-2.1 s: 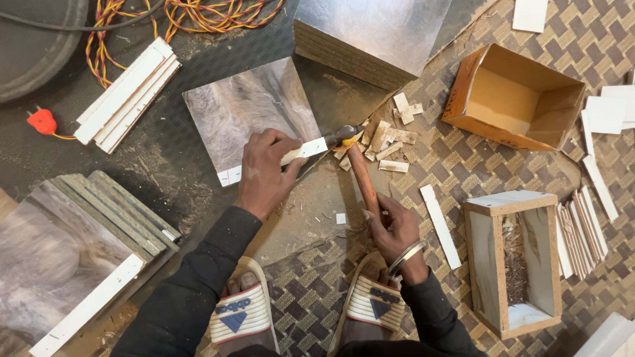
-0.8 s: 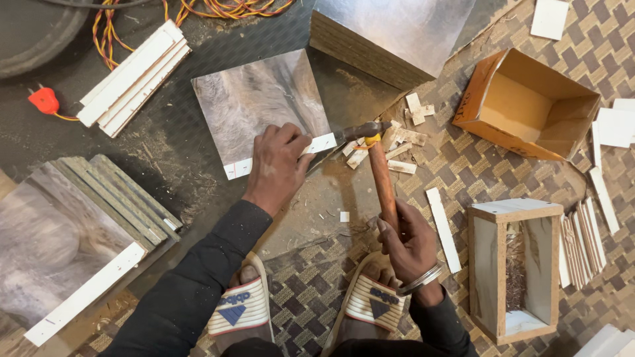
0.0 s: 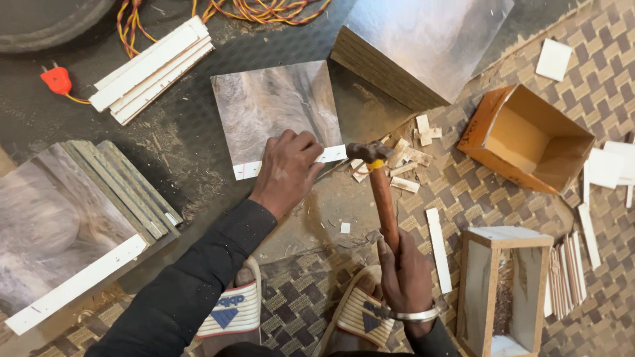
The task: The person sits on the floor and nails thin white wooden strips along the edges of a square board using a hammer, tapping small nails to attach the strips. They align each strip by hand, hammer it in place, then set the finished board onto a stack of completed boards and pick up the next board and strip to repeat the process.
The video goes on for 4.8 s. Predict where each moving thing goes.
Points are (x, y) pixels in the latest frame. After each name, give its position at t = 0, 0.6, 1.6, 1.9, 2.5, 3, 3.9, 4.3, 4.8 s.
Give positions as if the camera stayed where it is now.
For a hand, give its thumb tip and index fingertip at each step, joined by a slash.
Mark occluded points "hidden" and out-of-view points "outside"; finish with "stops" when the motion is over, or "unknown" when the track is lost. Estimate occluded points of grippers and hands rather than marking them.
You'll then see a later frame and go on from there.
wooden-handled hammer: (383, 198) (387, 192) (373, 194) (391, 199) (388, 189) (400, 198) (374, 190) (380, 187) (385, 210)
left hand: (321, 167)/(322, 153) (321, 168)/(320, 157) (321, 168)/(320, 156) (318, 167)/(318, 156) (319, 166)/(319, 151) (320, 166)/(319, 154) (318, 166)/(316, 154) (318, 164)/(317, 152) (313, 168)/(309, 147)
right hand: (382, 242)/(389, 231) (388, 233)/(395, 220) (382, 237)/(390, 224) (388, 238)/(400, 222) (389, 233)/(401, 229) (396, 234)/(410, 227) (383, 230)/(394, 227) (388, 229)/(397, 226) (384, 249)/(395, 243)

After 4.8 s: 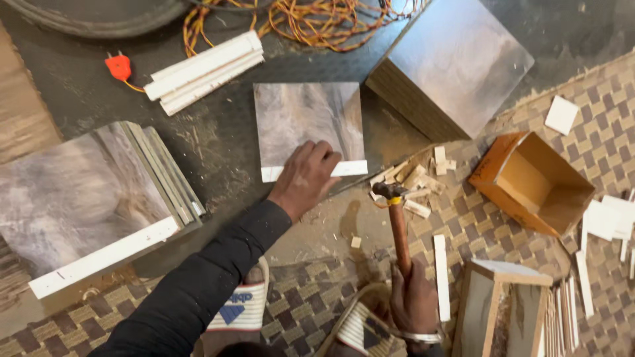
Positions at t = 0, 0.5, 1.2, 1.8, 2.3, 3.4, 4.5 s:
wooden-handled hammer: (399, 230) (398, 236) (388, 228) (401, 216) (419, 244) (404, 209) (386, 244)
left hand: (337, 181)/(336, 161) (337, 176)/(332, 162) (340, 181)/(333, 167) (341, 178)/(334, 165) (340, 180)/(333, 165) (339, 173)/(336, 155) (287, 190)/(278, 155)
right hand: (394, 268)/(405, 264) (389, 270)/(395, 264) (376, 262)/(380, 259) (391, 259)/(393, 263) (400, 270)/(407, 257) (401, 256)/(413, 253) (402, 256)/(405, 246)

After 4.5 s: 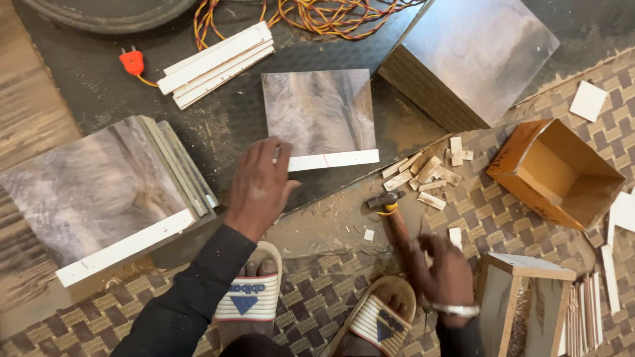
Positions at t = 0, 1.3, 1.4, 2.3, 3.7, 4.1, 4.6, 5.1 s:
wooden-handled hammer: (400, 236) (406, 248) (406, 248) hidden hidden hidden hidden hidden
square wood-grain board: (320, 117) (320, 110) (321, 109) (329, 101) stops
thin white wooden strip: (325, 161) (330, 157) (331, 155) (332, 146) (340, 147) stops
small wooden spacer piece: (397, 180) (391, 176) (389, 176) (326, 133) (314, 151) stops
left hand: (298, 183)/(288, 148) (282, 169)/(287, 142) (281, 168)/(285, 142) (288, 160)/(290, 140) (295, 167)/(287, 145) (295, 165)/(287, 145) (292, 164)/(281, 148) (299, 164)/(285, 145)
right hand: (416, 248)/(420, 239) (401, 182)/(404, 175) (397, 181)/(400, 174) (332, 137)/(338, 131) (315, 159)/(305, 133) (315, 159)/(309, 141) stops

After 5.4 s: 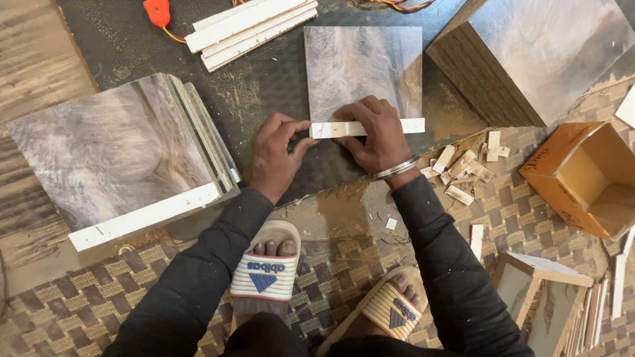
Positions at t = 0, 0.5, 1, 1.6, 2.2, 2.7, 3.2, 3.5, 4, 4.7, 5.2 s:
wooden-handled hammer: hidden hidden hidden hidden hidden hidden hidden hidden (428, 226) (386, 186) (396, 187)
square wood-grain board: (364, 79) (364, 79) (364, 79) (364, 79) (364, 79) (364, 79) (364, 79) (364, 79) (364, 79) (375, 69) (375, 68)
thin white wooden strip: (367, 128) (369, 127) (370, 127) (371, 128) (372, 127) (372, 129) (372, 129) (372, 129) (376, 130) (380, 123) (380, 122)
small wooden spacer piece: (340, 129) (345, 128) (345, 129) (347, 129) (350, 128) (347, 130) (343, 131) (433, 170) stops
left hand: (317, 142)/(310, 125) (321, 138)/(314, 124) (320, 140)/(312, 123) (319, 138)/(314, 128) (322, 138)/(314, 132) (320, 138)/(312, 136) (324, 139)/(314, 108) (318, 140)/(324, 118) (316, 140)/(324, 118) (328, 132)/(329, 114) (330, 126)/(331, 91)
right hand: (338, 139)/(339, 118) (341, 139)/(341, 120) (341, 139)/(343, 120) (342, 139)/(344, 120) (343, 140)/(347, 110) (342, 140)/(347, 119) (342, 140)/(346, 119) (345, 142)/(348, 116) (421, 251)/(441, 232) (396, 250)/(397, 262) (401, 226)/(402, 232)

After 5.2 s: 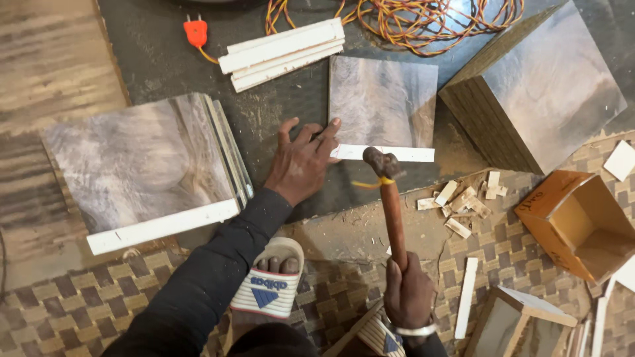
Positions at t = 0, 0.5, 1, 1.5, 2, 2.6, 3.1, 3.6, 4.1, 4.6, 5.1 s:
wooden-handled hammer: (393, 216) (386, 203) (387, 218) (380, 199) (386, 195) (399, 204) (393, 198) (415, 219) (411, 232) (379, 199) (409, 198)
right hand: (393, 254)/(394, 259) (392, 248)/(394, 252) (388, 252)/(389, 257) (393, 243)/(394, 252) (398, 239)/(405, 246) (408, 253)/(413, 255) (402, 247)/(406, 255) (415, 261)/(408, 263) (402, 251)/(401, 253) (393, 247)/(395, 252) (413, 244)/(418, 249)

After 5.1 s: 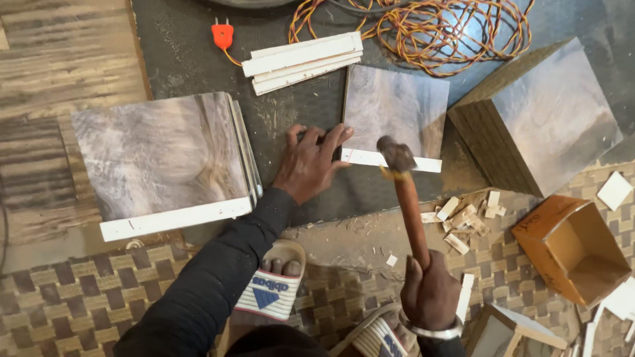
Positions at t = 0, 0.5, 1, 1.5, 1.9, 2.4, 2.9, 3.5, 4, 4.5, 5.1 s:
wooden-handled hammer: (411, 210) (396, 213) (383, 211) (378, 211) (379, 211) (369, 205) (363, 206) (358, 208) (374, 210) (352, 216) (356, 213)
thin white wooden strip: (390, 161) (393, 160) (391, 161) (389, 161) (390, 161) (392, 159) (395, 158) (395, 158) (399, 155) (403, 154) (404, 154)
left hand: (347, 164)/(344, 125) (347, 166)/(349, 128) (346, 168)/(347, 129) (344, 164)/(339, 153) (344, 165)/(338, 154) (343, 163)/(344, 144) (344, 173)/(343, 145) (347, 167)/(345, 147) (345, 164)/(348, 145) stops
right hand: (412, 256)/(416, 261) (401, 255)/(403, 263) (384, 250)/(390, 261) (378, 251)/(384, 261) (378, 251)/(383, 263) (384, 253)/(393, 249) (378, 256)/(391, 247) (374, 256)/(389, 247) (381, 259)/(396, 250) (376, 253)/(389, 246) (373, 259)/(389, 248)

